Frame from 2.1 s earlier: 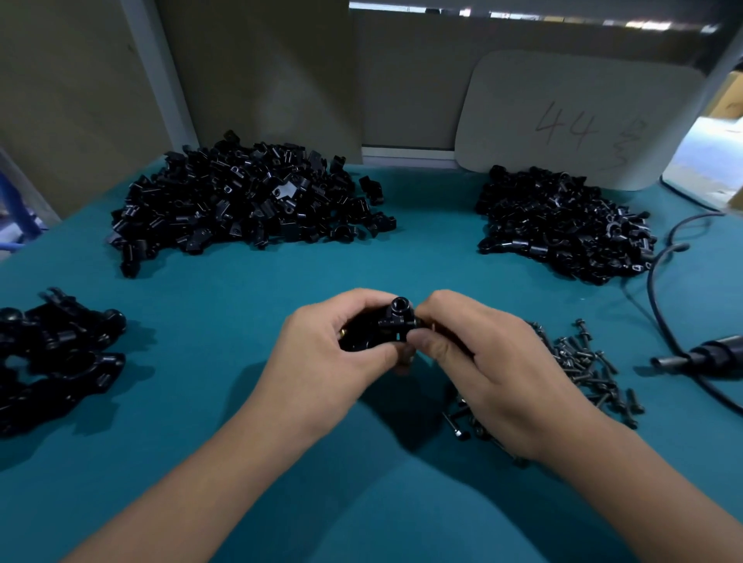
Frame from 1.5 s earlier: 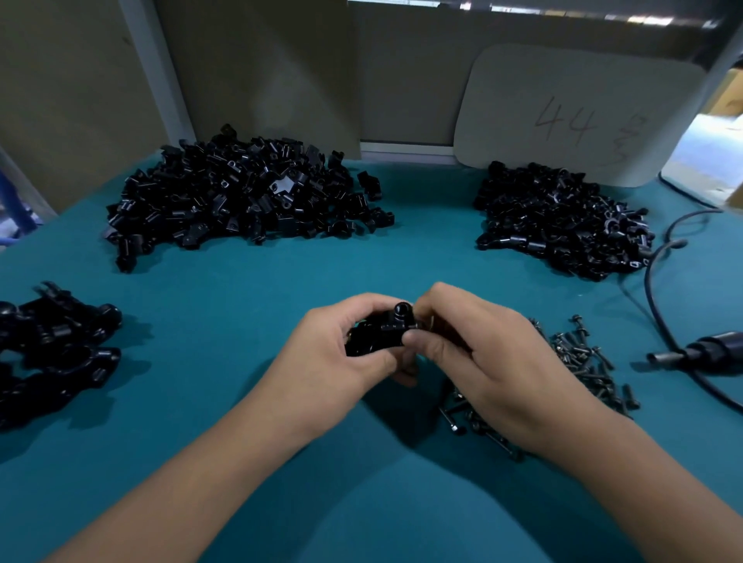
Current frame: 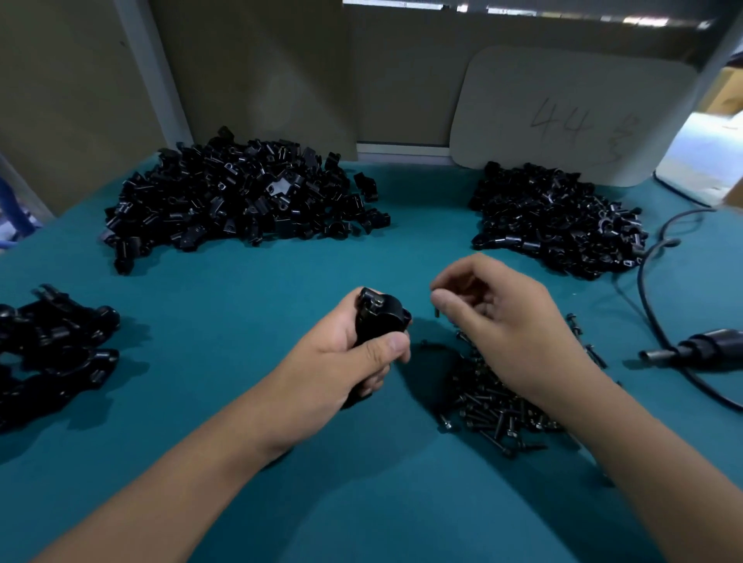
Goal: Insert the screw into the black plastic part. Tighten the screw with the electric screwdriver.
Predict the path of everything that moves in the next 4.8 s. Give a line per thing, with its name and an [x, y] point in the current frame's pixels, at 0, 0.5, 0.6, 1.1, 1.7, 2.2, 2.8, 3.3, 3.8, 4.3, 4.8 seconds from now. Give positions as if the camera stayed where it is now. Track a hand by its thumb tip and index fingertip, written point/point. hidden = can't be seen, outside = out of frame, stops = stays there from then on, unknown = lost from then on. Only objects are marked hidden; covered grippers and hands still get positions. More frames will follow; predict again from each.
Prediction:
black plastic clamp assembly: [378, 323] [376, 323] [376, 323] [386, 331] [368, 353] [380, 328] [380, 340] [380, 334] [383, 334] [356, 328] [378, 339]
metal screw: [371, 295] [370, 293] [369, 294] [383, 307] [371, 314] [379, 303] [379, 312] [380, 308] [384, 308] [357, 303] [381, 313]
metal screw: [438, 309] [414, 303] [413, 304] [414, 325] [405, 337] [416, 324] hidden hidden hidden [387, 326] [409, 341]
blue electric screwdriver: [716, 349] [716, 349] [716, 349] [716, 349] [716, 349] [716, 349] [716, 349] [716, 349] [716, 349] [716, 349] outside
left hand: [401, 339]/[397, 329] [396, 340]/[392, 326] [397, 341]/[390, 328] [411, 352]/[395, 345] [377, 356]/[403, 365] [409, 350]/[390, 342] [385, 359]/[388, 345] [394, 368]/[393, 342] [400, 368]/[397, 345] [366, 362]/[361, 343] [388, 376]/[389, 347]
right hand: [439, 295]/[442, 292] [431, 305]/[429, 293] [431, 305]/[426, 292] [419, 323]/[418, 318] [414, 333]/[408, 326] [426, 312]/[435, 338] [405, 329]/[444, 357] [409, 334]/[426, 351] [413, 323]/[450, 355] [502, 253]/[527, 288] outside

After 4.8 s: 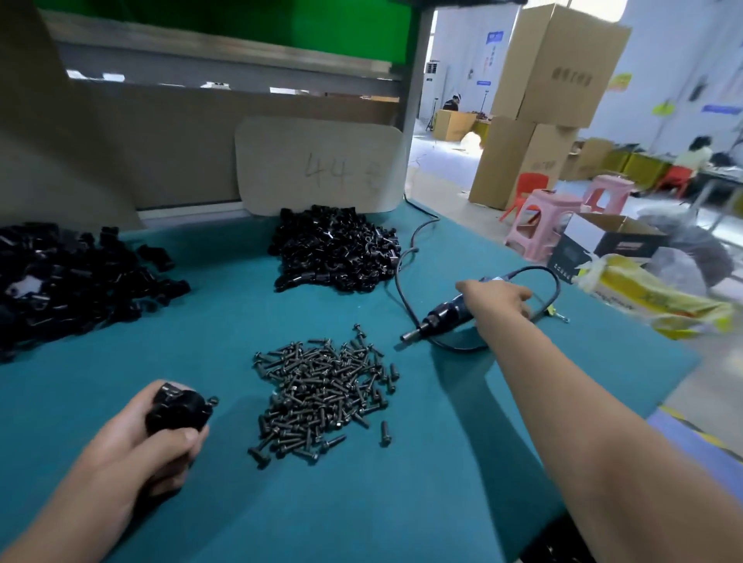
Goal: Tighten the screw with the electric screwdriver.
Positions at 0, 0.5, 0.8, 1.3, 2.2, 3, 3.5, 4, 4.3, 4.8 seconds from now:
black plastic clamp assembly: [176, 414] [176, 412] [177, 401] [187, 408] [200, 433] [202, 423] [202, 424] [202, 429] [209, 441] [192, 415]
metal screw: [174, 389] [172, 388] hidden hidden [204, 409] [208, 399] [202, 398] [202, 404] [209, 412] [200, 391]
metal screw: [211, 403] [209, 401] [208, 386] [218, 396] [235, 429] [230, 416] [230, 421] [229, 431] [239, 437] hidden
blue electric screwdriver: [462, 309] [457, 295] [399, 284] [344, 308] [341, 311] [338, 313] [334, 314] [330, 319] [336, 313] [348, 306]
left hand: [194, 445]/[194, 417] [192, 440]/[193, 423] [200, 414]/[191, 408] [223, 413]/[210, 416] [230, 448]/[204, 451] [233, 440]/[203, 446] [210, 465]/[196, 438] [202, 476]/[188, 447] [202, 488]/[182, 458] [192, 445]/[185, 442]
right hand: [462, 292]/[505, 304] [449, 270]/[453, 272] [389, 237]/[378, 245] [349, 251]/[342, 268] [347, 253]/[332, 271] [344, 255]/[334, 280] [343, 256]/[331, 280] [336, 259]/[325, 281] [344, 253]/[328, 266] [364, 253]/[346, 261]

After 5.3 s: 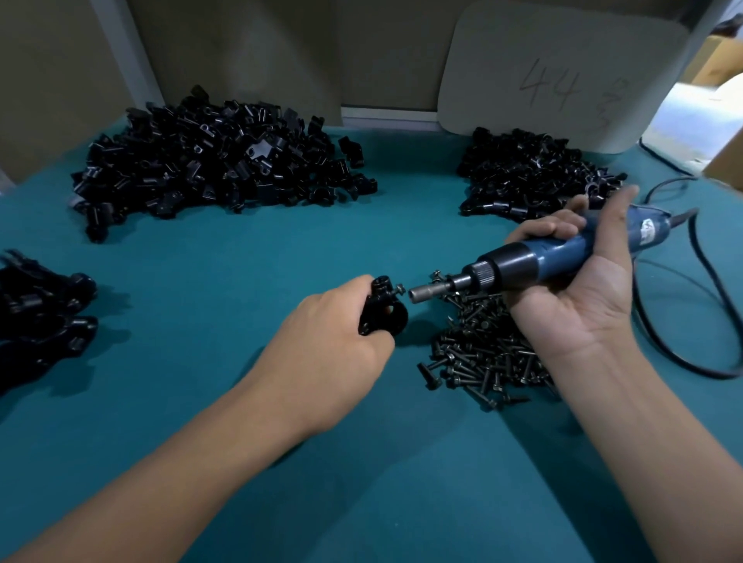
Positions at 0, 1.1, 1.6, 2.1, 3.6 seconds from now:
metal screw: [396, 290] [399, 307] [394, 306] [396, 305] hidden
right hand: [624, 182]/[580, 205] [634, 180]/[583, 208] [612, 188]/[568, 216] [617, 181]/[575, 208] unknown

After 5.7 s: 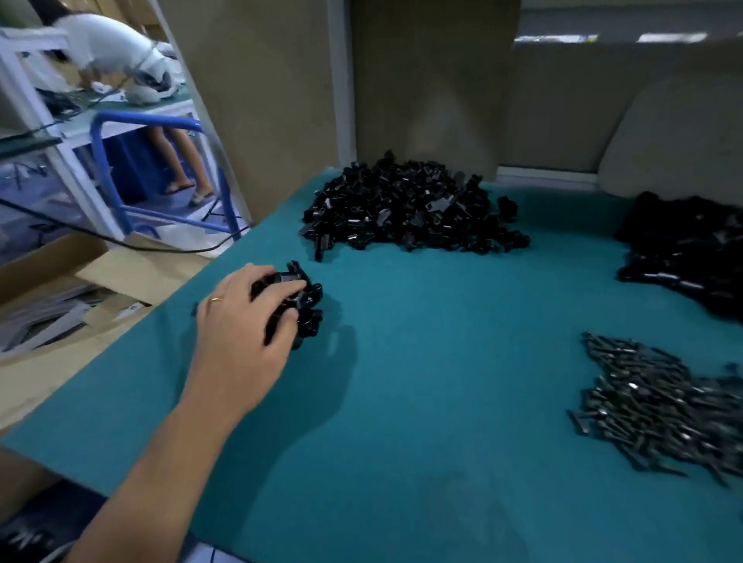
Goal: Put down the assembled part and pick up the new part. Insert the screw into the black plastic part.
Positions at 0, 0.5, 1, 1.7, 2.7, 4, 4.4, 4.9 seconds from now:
black plastic bracket body: hidden hidden hidden [499, 247] [510, 275] [541, 319] [546, 319] [532, 314]
black plastic clamp cap: hidden hidden hidden hidden outside [580, 330] [581, 331] [587, 326]

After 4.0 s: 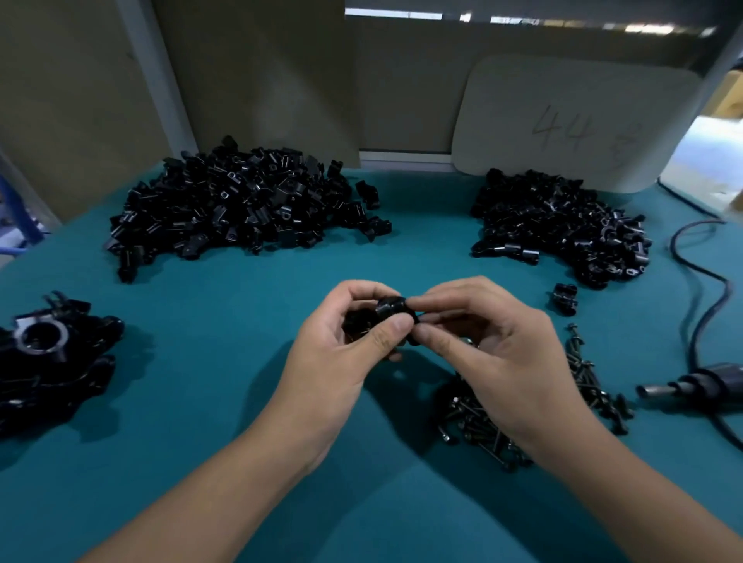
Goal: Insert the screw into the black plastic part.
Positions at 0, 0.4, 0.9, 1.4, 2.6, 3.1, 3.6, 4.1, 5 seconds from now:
black plastic bracket body: [371, 319] [375, 318] [361, 315] [371, 322] [368, 319] [372, 321] [371, 324] [371, 322] [387, 331]
black plastic clamp cap: [413, 324] [413, 325] [416, 319] [413, 325] [400, 321] [410, 323] [408, 323] [410, 319] [429, 329]
metal screw: hidden hidden hidden hidden [442, 311] [427, 320] [419, 320] [421, 316] [432, 315]
left hand: [403, 320]/[399, 302] [398, 311]/[411, 297] [394, 314]/[384, 299] [407, 331]/[397, 310] [399, 318]/[386, 304] [414, 331]/[398, 310] [415, 334]/[401, 312] [412, 337]/[397, 309] [431, 347]/[418, 316]
right hand: [417, 333]/[414, 303] [419, 336]/[424, 309] [429, 334]/[433, 308] [424, 339]/[428, 305] [447, 318]/[451, 313] [436, 327]/[435, 312] [430, 327]/[426, 305] [430, 318]/[428, 316] [445, 300]/[487, 359]

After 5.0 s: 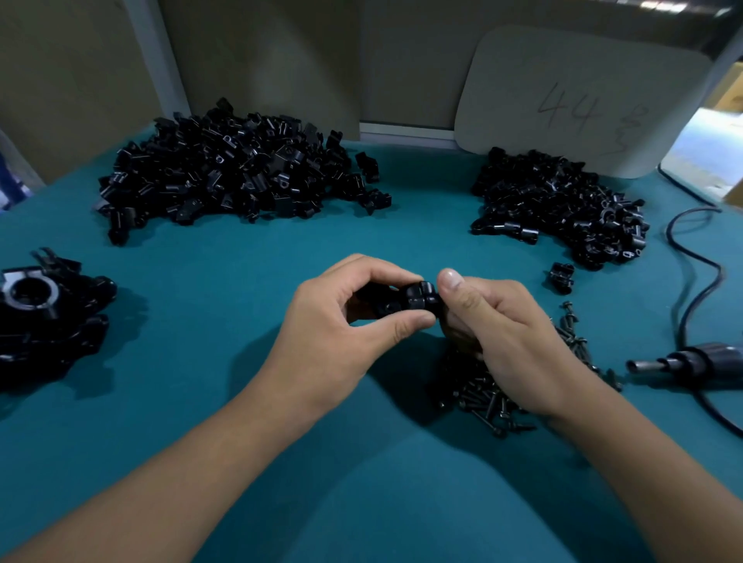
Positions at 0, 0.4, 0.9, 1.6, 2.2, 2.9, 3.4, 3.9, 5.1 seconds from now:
black plastic clamp cap: [427, 298] [423, 296] [428, 306] [418, 301] [421, 308] [420, 311] [419, 313] [422, 303] [419, 299]
metal screw: [431, 284] [436, 283] [438, 292] [429, 286] [430, 285] [426, 288] [426, 285] [432, 286] [417, 262]
left hand: [428, 316]/[417, 285] [424, 307]/[408, 280] [423, 316]/[405, 293] [415, 307]/[403, 288] [414, 305]/[401, 293] [412, 299]/[402, 294] [413, 291]/[402, 299] [424, 304]/[405, 281] [405, 284]/[407, 289]
right hand: [445, 269]/[484, 329] [456, 263]/[463, 315] [442, 280]/[439, 297] [434, 293]/[438, 282] [434, 290]/[436, 283] [431, 283]/[432, 295] [434, 299]/[427, 278] [441, 264]/[438, 296] [428, 291]/[420, 275]

